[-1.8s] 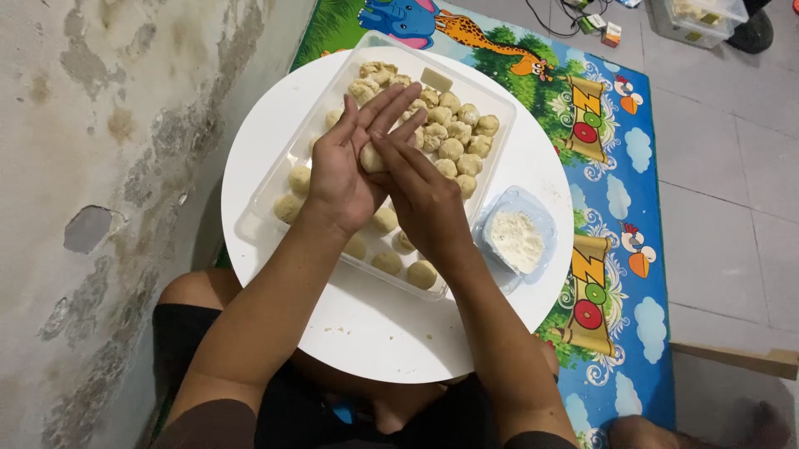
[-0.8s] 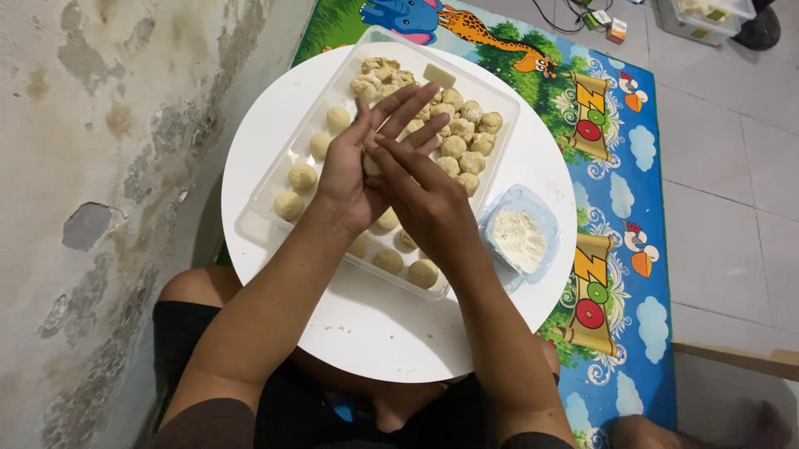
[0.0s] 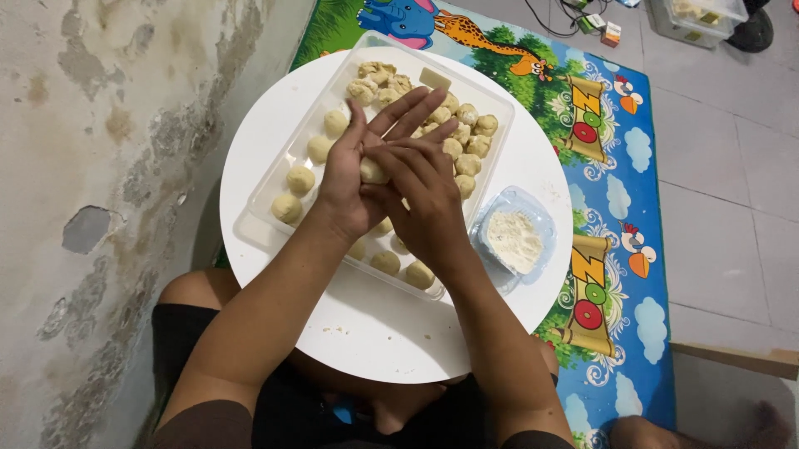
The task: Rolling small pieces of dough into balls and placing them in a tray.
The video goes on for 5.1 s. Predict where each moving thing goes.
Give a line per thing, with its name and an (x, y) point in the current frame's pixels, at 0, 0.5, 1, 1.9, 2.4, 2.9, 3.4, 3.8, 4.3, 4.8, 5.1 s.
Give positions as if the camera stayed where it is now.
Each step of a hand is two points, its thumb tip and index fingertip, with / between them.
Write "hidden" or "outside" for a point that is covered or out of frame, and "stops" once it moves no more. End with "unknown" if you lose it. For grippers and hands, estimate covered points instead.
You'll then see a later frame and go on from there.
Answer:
smooth dough ball: (372, 168) (420, 144) (390, 149) (388, 153) (387, 155) hidden hidden hidden hidden hidden hidden
lumpy piece of dough: hidden (406, 133) (406, 133) (406, 133) (406, 121) (397, 112) (398, 140) (410, 132) (393, 117) (398, 121) (406, 134)
left hand: (349, 99)/(421, 90) (312, 83)/(352, 78) (290, 80)/(319, 94) (301, 87)/(328, 105) (322, 88)/(342, 110) (383, 65)/(409, 89) (408, 99)/(418, 123) (414, 96)/(409, 157) (401, 100)/(409, 107) (368, 72)/(399, 91) (393, 85)/(401, 90)
right hand: (362, 182)/(365, 148) (405, 158)/(420, 112) (379, 158)/(377, 148) (376, 167)/(371, 149) (410, 152)/(406, 142) (398, 127)/(394, 83) (391, 143)/(390, 137) (413, 138)/(413, 144) (413, 140)/(430, 110) (391, 138)/(413, 100) (389, 145)/(410, 112)

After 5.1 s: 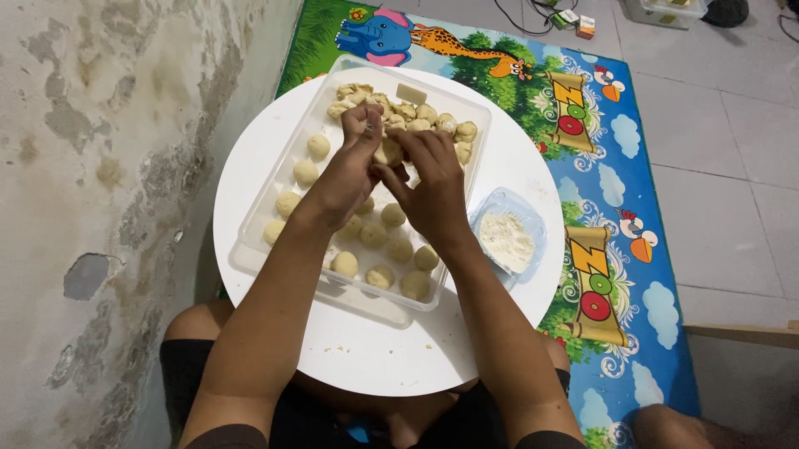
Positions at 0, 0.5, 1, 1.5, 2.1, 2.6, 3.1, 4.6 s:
lumpy piece of dough: (387, 150) (400, 135) (394, 133) (402, 147) (382, 134) (388, 146) (381, 146) (380, 141)
left hand: (367, 107)/(379, 110) (391, 123)/(408, 140) (389, 124)/(399, 138) (396, 128)/(412, 162) (383, 123)/(393, 139) (406, 152)/(411, 161) (376, 114)/(395, 144) (377, 129)/(391, 127)
right hand: (373, 162)/(388, 129) (403, 146)/(423, 113) (416, 139)/(432, 93) (393, 158)/(398, 130) (385, 158)/(400, 116) (391, 164)/(399, 131) (367, 185)/(392, 131) (370, 163)/(385, 139)

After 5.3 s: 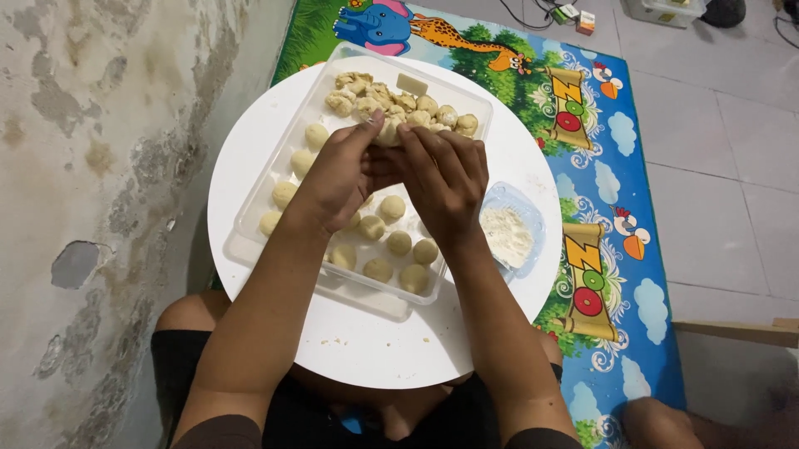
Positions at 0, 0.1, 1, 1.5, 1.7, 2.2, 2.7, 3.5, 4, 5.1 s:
lumpy piece of dough: (391, 130) (394, 130) (394, 141) (384, 151) (375, 145) (377, 141) (366, 150) (368, 145) (372, 150) (384, 135)
left hand: (377, 114)/(397, 140) (382, 116)/(400, 139) (391, 124)/(403, 137) (406, 141)/(418, 152) (399, 131)/(409, 145) (353, 91)/(397, 125) (365, 104)/(395, 130) (364, 111)/(387, 102) (373, 113)/(409, 118) (367, 111)/(388, 105)
right hand: (389, 143)/(400, 130) (388, 140)/(395, 132) (382, 150)/(410, 106) (391, 164)/(404, 161) (384, 158)/(398, 143) (388, 149)/(392, 130) (359, 167)/(362, 169) (361, 171)/(389, 122) (372, 153)/(371, 149) (390, 146)/(392, 126)

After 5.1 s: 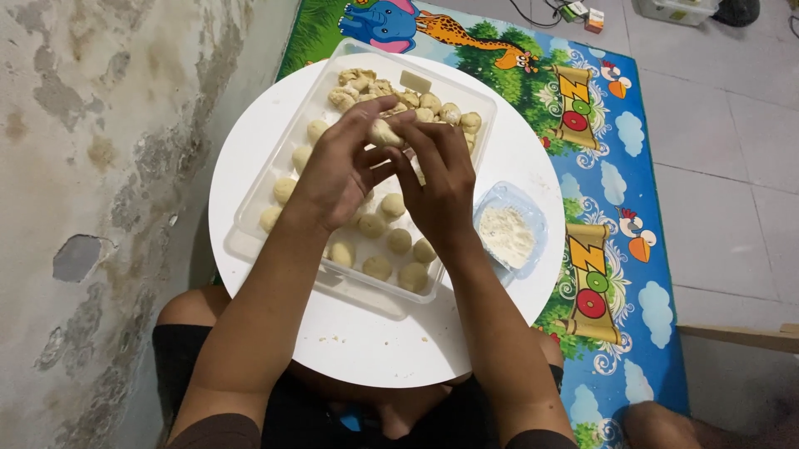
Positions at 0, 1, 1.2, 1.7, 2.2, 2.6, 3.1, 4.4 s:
lumpy piece of dough: (386, 132) (383, 143) (385, 144) (377, 149) (366, 138) (383, 135) (379, 142) (386, 151)
left hand: (369, 108)/(390, 102) (388, 124)/(409, 120) (386, 120)/(409, 114) (377, 117)/(406, 115) (356, 105)/(386, 105) (364, 102)/(401, 110) (376, 119)/(398, 128) (397, 146)/(413, 154)
right hand: (391, 144)/(393, 124) (393, 140)/(389, 134) (392, 144)/(388, 139) (384, 146)/(376, 136) (393, 147)/(387, 112) (387, 148)/(392, 118) (380, 150)/(384, 129) (391, 157)/(417, 145)

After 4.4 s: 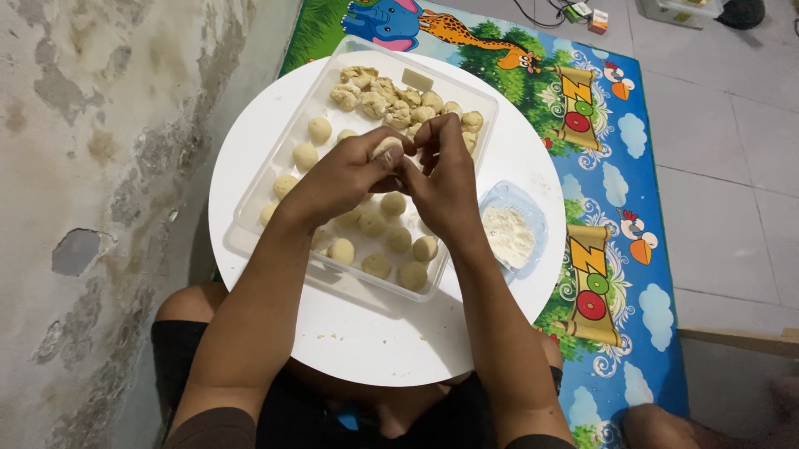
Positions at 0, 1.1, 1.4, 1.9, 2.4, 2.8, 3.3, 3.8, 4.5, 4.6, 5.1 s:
lumpy piece of dough: (388, 150) (388, 176) (375, 146) (396, 151) (378, 149) (388, 149) (375, 147) (371, 133) (378, 142) (389, 136) (378, 140)
left hand: (399, 145)/(416, 153) (403, 180)/(412, 200) (374, 119)/(384, 148) (395, 132)/(410, 136) (384, 127)/(405, 135) (391, 127)/(409, 137) (380, 122)/(400, 134) (379, 121)/(395, 118) (366, 107)/(399, 125) (377, 113)/(398, 134) (382, 123)/(391, 142)
right hand: (393, 155)/(419, 144) (388, 193)/(382, 154) (387, 157)/(410, 102) (381, 157)/(394, 133) (385, 152)/(380, 140) (383, 151)/(411, 127) (379, 150)/(373, 144) (388, 157)/(409, 114) (373, 154)/(383, 129) (385, 146)/(392, 122) (369, 146)/(375, 130)

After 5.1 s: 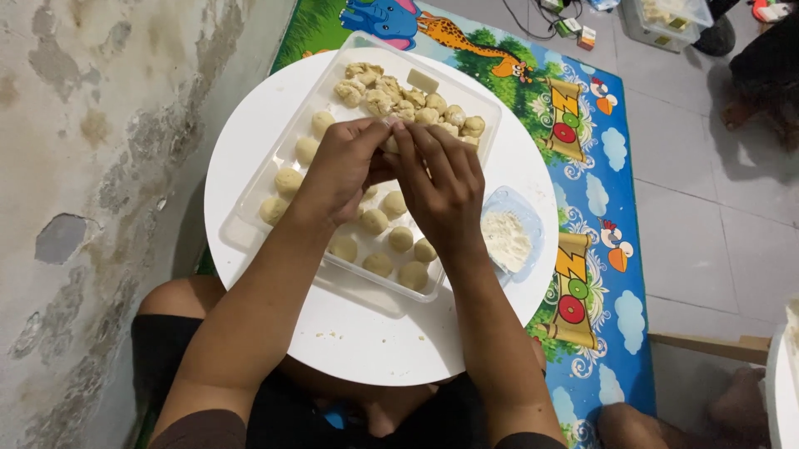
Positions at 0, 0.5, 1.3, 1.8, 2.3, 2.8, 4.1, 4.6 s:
lumpy piece of dough: (392, 138) (390, 133) (393, 146) (400, 151) (382, 142) (390, 169) (392, 144) (397, 167)
left hand: (394, 121)/(403, 141) (413, 130)/(414, 140) (397, 120)/(408, 141) (407, 140)/(420, 156) (379, 120)/(394, 141) (407, 143)/(413, 178) (385, 119)/(406, 136) (412, 140)/(415, 170)
right hand: (385, 144)/(394, 128) (401, 148)/(399, 141) (399, 145)/(396, 136) (408, 158)/(434, 136) (393, 157)/(394, 137) (397, 167)/(420, 151) (390, 155)/(401, 130) (397, 167)/(416, 159)

